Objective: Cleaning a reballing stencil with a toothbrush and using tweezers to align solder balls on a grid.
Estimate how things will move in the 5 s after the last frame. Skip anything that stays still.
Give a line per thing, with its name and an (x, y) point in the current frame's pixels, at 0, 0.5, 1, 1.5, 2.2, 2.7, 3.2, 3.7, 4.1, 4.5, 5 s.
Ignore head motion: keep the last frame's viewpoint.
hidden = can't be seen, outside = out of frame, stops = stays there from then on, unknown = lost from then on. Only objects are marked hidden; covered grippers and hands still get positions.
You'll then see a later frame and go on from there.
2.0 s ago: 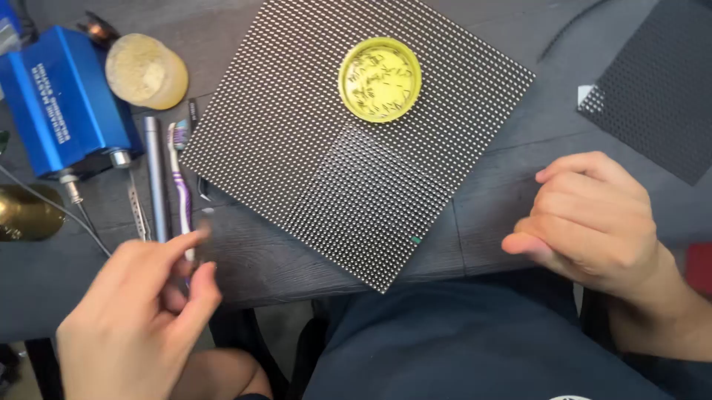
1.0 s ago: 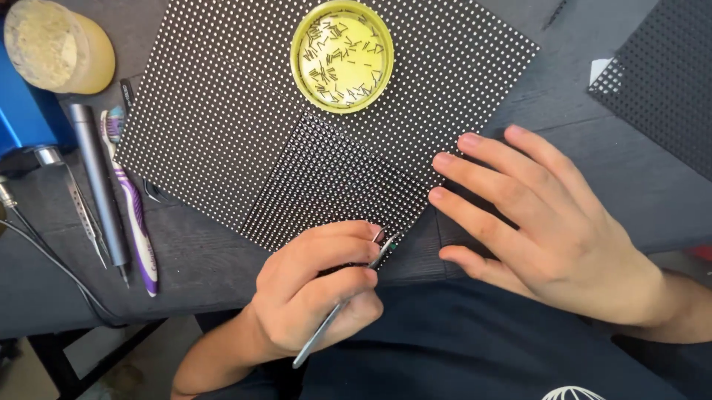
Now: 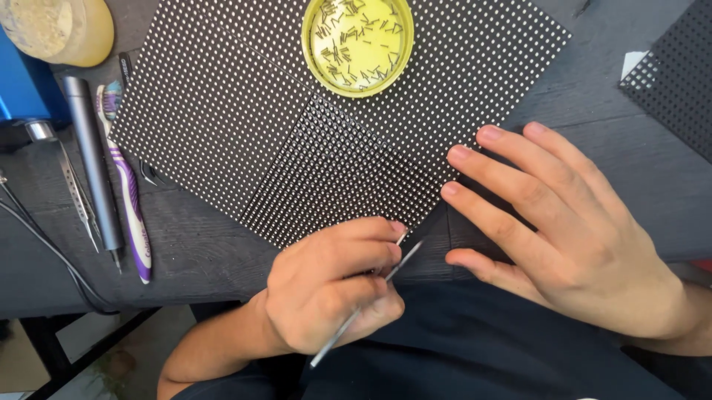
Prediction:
plain silver metal tweezers: (363, 304) (380, 291) (381, 287) stops

